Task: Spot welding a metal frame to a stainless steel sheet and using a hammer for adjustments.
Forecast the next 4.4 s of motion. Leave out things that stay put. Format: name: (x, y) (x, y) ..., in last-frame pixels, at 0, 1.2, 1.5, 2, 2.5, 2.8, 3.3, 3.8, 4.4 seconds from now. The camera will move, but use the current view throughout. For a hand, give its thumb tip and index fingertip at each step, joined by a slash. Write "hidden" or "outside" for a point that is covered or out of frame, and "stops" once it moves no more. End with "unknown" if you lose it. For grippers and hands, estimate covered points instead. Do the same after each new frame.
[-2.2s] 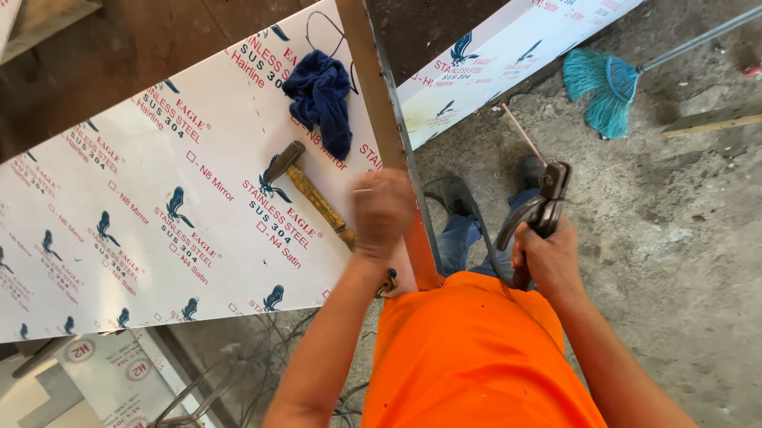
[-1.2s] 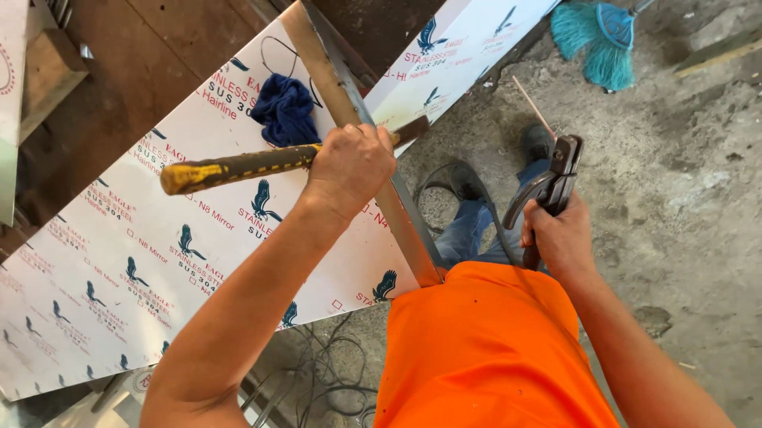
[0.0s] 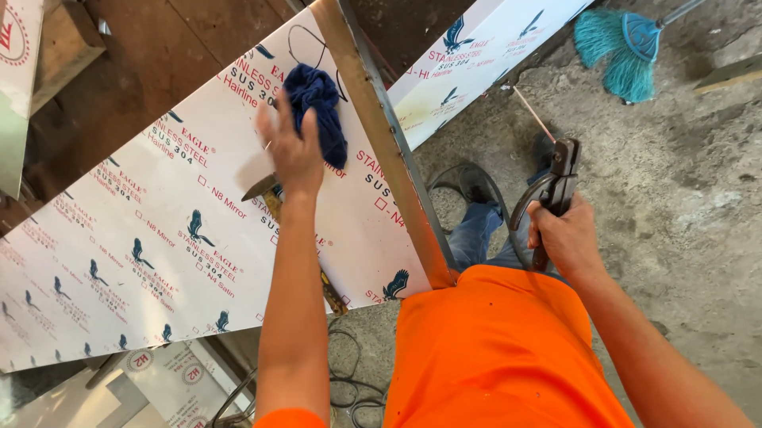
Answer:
dark blue cloth: (318, 105) (400, 136) (406, 148) (367, 55) (292, 114) (283, 152) stops
welding electrode holder with rod: (556, 190) (563, 198) (567, 195) (561, 195) (547, 193) (539, 197) (546, 207) (442, 213) (412, 225)
left hand: (310, 122)/(277, 101) (401, 163)/(398, 147) (406, 172)/(399, 159) (366, 71)/(352, 65) (292, 112)/(277, 108) (457, 250)/(449, 238) (456, 285)/(432, 260) (477, 276)/(463, 255) (460, 279)/(458, 244)
right hand: (532, 204)/(540, 206) (537, 209)/(544, 210) (541, 208)/(547, 211) (536, 209)/(544, 212) (524, 210)/(529, 212) (515, 217)/(520, 216) (521, 224)/(524, 221) (446, 238)/(422, 204) (429, 242)/(426, 225)

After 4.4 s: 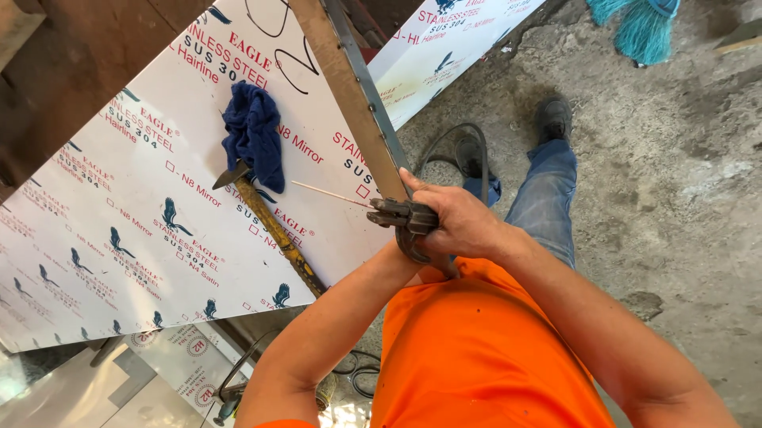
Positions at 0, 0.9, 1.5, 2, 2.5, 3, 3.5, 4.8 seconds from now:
welding electrode holder with rod: (405, 218) (339, 201) (453, 163) (452, 168) (454, 169) (469, 162) (445, 169) (512, 226)
left hand: (453, 264)/(453, 226) (523, 135)/(540, 122) (370, 199)/(385, 178) (456, 278)/(453, 218) (453, 278)/(450, 216) (442, 269)/(444, 217) (436, 268)/(443, 219) (447, 284)/(433, 231)
right hand: (422, 236)/(420, 218) (354, 232)/(331, 187) (441, 201)/(418, 169) (439, 206)/(418, 173) (436, 199)/(419, 172) (448, 192)/(443, 185) (440, 202)/(416, 167) (505, 255)/(512, 236)

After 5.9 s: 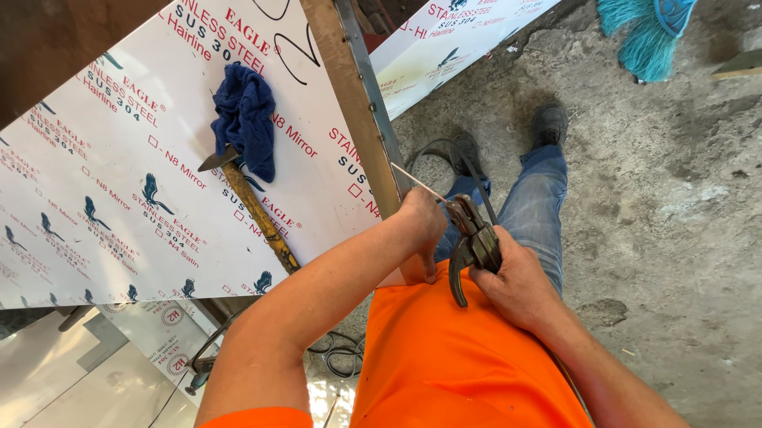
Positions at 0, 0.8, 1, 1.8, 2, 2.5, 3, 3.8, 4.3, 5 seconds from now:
dark blue cloth: (245, 119) (245, 119) (245, 119) (245, 119) (245, 119) (245, 119) (403, 143) (427, 171) outside (294, 82)
welding electrode holder with rod: (476, 240) (475, 241) (481, 242) (493, 236) (503, 231) (531, 219) (538, 225) (541, 222) (543, 226) (546, 208)
left hand: (426, 287)/(420, 229) (425, 286)/(420, 234) (428, 285)/(421, 232) (429, 286)/(425, 231) (428, 285)/(423, 230) (278, 172)/(247, 158) (399, 175)/(399, 158) (403, 175)/(400, 175) (357, 9)/(355, 4) (451, 245)/(442, 227)
right hand: (473, 269)/(478, 252) (472, 270)/(476, 252) (477, 270)/(482, 253) (483, 264)/(486, 249) (487, 261)/(492, 246) (507, 245)/(517, 244) (513, 246)/(523, 245) (512, 243)/(524, 242) (514, 244)/(527, 243) (518, 226)/(531, 225)

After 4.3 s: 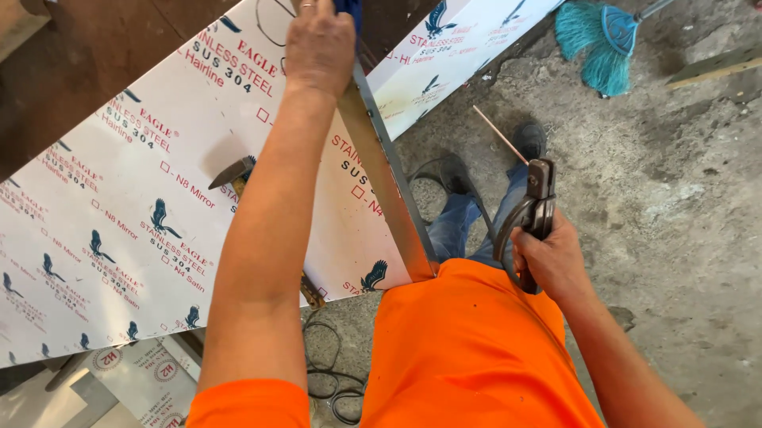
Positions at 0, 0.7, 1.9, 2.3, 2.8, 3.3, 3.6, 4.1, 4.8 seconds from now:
dark blue cloth: (349, 14) (291, 116) stops
welding electrode holder with rod: (537, 209) (536, 193) (508, 190) (476, 202) (518, 200) (520, 184) (469, 146) (394, 185) (366, 222)
left hand: (344, 42)/(342, 39) (454, 244)/(443, 229) (451, 265)/(436, 239) (441, 260)/(444, 239) (427, 268)/(421, 259) (443, 270)/(448, 273) (404, 223)/(421, 206) (361, 260)/(352, 244) (347, 284)/(337, 265)
right hand: (513, 231)/(525, 227) (514, 214)/(525, 211) (488, 209)/(499, 204) (451, 220)/(443, 215) (493, 215)/(492, 219) (497, 204)/(494, 204) (468, 182)/(464, 182) (417, 214)/(411, 217) (391, 243)/(385, 242)

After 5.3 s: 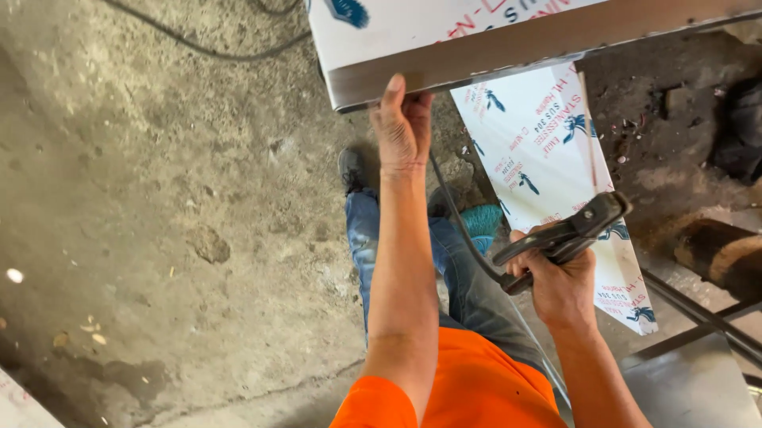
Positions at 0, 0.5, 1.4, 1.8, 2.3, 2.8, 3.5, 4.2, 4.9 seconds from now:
welding electrode holder with rod: (571, 235) (590, 251) (587, 252) (590, 255) (583, 254) (575, 248) (570, 262) (363, 176) (400, 104)
left hand: (396, 83)/(383, 63) (422, 80)/(433, 57) (369, 97)/(395, 59) (366, 97)/(390, 62) (374, 87)/(393, 58) (365, 100)/(373, 67) (386, 110)/(391, 78) (414, 210)/(404, 216) (440, 157)/(416, 163)
right hand: (516, 244)/(523, 243) (533, 247)/(541, 248) (530, 253)/(535, 250) (532, 259)/(538, 258) (525, 257)/(531, 254) (519, 253)/(525, 252) (518, 264)/(532, 260) (477, 192)/(476, 172) (479, 134)/(474, 111)

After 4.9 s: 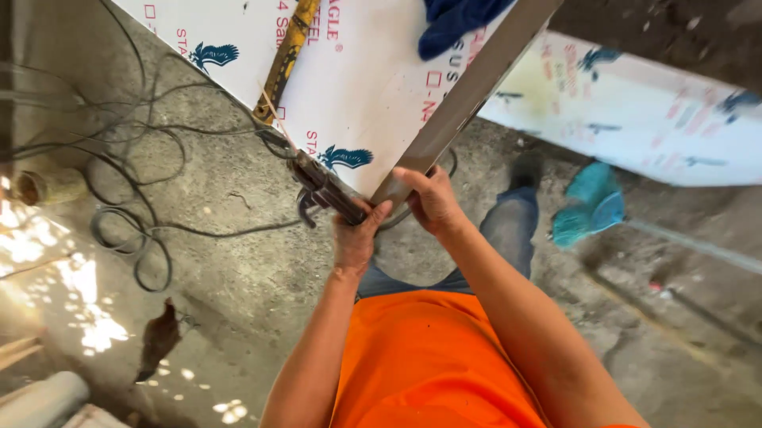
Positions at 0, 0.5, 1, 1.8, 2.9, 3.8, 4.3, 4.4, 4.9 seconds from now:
welding electrode holder with rod: (326, 190) (316, 169) (308, 177) (314, 193) (511, 249) (493, 261) (426, 159) (417, 157) (459, 240)
left hand: (385, 205)/(370, 220) (381, 199)/(368, 208) (382, 202)/(364, 209) (363, 222)/(363, 227) (464, 146)/(449, 140) (399, 201)/(404, 202) (397, 204)/(400, 194) stops
right hand: (398, 171)/(397, 153) (405, 161)/(398, 148) (403, 165)/(399, 150) (401, 200)/(405, 183) (485, 270)/(484, 266) (463, 278)/(468, 281) (424, 194)/(439, 192) (420, 192)/(436, 188) (446, 263)/(460, 256)

